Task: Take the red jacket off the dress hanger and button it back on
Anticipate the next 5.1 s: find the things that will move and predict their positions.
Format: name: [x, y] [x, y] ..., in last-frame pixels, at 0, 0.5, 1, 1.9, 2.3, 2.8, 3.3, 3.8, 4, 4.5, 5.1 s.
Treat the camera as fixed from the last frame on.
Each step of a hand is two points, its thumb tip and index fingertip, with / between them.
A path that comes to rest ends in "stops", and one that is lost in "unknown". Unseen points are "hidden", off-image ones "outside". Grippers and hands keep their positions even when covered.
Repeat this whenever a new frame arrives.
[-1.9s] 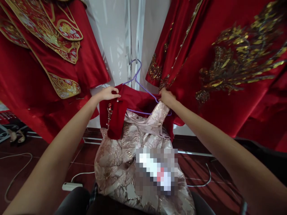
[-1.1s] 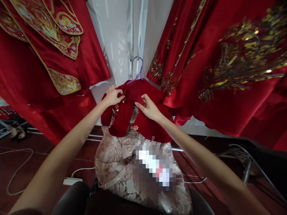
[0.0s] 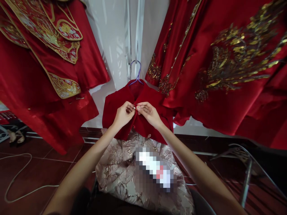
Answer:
left hand: [134, 110]/[133, 108] [137, 110]/[135, 109] [136, 112]/[136, 111] [120, 124]/[121, 120] [122, 124]/[124, 119] [122, 122]/[122, 116] [122, 121]/[122, 116] [121, 120]/[122, 116] [120, 119]/[121, 116] [120, 123]/[119, 118] [121, 134]/[120, 129]
right hand: [138, 109]/[139, 106] [138, 108]/[139, 106] [137, 110]/[138, 106] [146, 129]/[146, 121] [156, 125]/[161, 116] [132, 121]/[130, 118] [123, 119]/[124, 116] [123, 117]/[123, 115] [124, 116]/[123, 115] [129, 123]/[125, 122] [141, 134]/[143, 126]

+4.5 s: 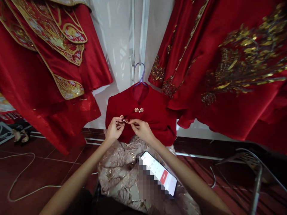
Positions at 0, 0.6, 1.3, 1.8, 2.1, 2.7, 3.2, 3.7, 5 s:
left hand: [124, 125]/[123, 121] [124, 137]/[123, 131] [128, 140]/[132, 135] [130, 139]/[131, 135] [129, 138]/[129, 137] [133, 141]/[134, 138] stops
right hand: [133, 125]/[128, 125] [144, 137]/[146, 128] [162, 126]/[164, 129] [152, 148]/[147, 143] [145, 140]/[146, 135] [141, 137]/[142, 137] [136, 138]/[136, 137] [136, 138]/[135, 137] [136, 140]/[137, 139]

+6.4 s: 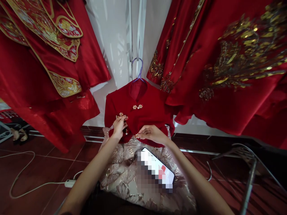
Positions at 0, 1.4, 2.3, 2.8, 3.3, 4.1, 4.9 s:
short red jacket with flower clasps: [138, 112] [139, 99] [107, 127] [110, 124] stops
champagne brocade dress: [136, 165] [136, 165] [138, 147] [139, 148] [139, 152] stops
left hand: [127, 117]/[127, 117] [120, 99]/[119, 86] [107, 111]/[106, 107] [115, 96]/[115, 99] [108, 110]/[105, 114] [141, 113]/[141, 112] [141, 113]/[141, 113]
right hand: [140, 138]/[140, 135] [144, 98]/[159, 95] [171, 90]/[174, 96] [173, 92]/[172, 94] [176, 110]/[175, 113] [182, 100]/[184, 102] [186, 99]/[185, 100]

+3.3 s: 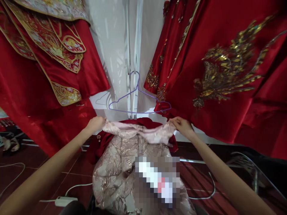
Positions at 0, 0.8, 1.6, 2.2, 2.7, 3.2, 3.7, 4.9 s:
left hand: [106, 118]/[103, 123] [138, 122]/[138, 121] [138, 122]/[138, 122] [136, 123]/[137, 122] [136, 124]/[137, 123] [142, 127]/[141, 128] [111, 110]/[112, 111] [98, 134]/[101, 126]
right hand: [171, 120]/[171, 121] [176, 110]/[178, 112] [179, 109]/[179, 110] [178, 108]/[179, 109] [182, 112]/[182, 113] [167, 100]/[167, 100] [163, 97]/[166, 96] [162, 98]/[166, 96]

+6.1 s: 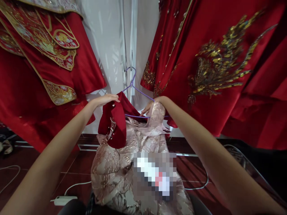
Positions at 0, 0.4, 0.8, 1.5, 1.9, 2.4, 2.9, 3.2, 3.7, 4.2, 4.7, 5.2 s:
short red jacket with flower clasps: [120, 115] [123, 110] [127, 107] [131, 118] [133, 118] [133, 119] [133, 119] [134, 118] [133, 117] [131, 117] stops
left hand: [120, 99]/[118, 102] [118, 102]/[116, 103] [120, 103]/[118, 102] [123, 105]/[122, 107] [127, 114]/[127, 110] [130, 119]/[129, 120] [131, 118]/[130, 120] [132, 118]/[131, 121] [126, 125]/[129, 123] [118, 128]/[119, 125] stops

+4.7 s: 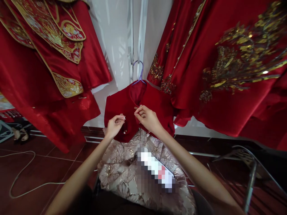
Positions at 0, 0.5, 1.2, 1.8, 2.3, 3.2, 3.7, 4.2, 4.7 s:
left hand: [124, 121]/[125, 118] [123, 121]/[124, 118] [123, 119]/[123, 117] [123, 119]/[124, 118] [126, 136]/[127, 135] [126, 137]/[126, 135] [127, 135]/[127, 134] stops
right hand: [136, 115]/[136, 113] [127, 121]/[125, 113] [127, 117]/[126, 110] [127, 117]/[126, 112] [146, 129]/[142, 127] [135, 141]/[138, 138] [129, 132]/[131, 132] [129, 132]/[130, 132] [137, 134]/[135, 132]

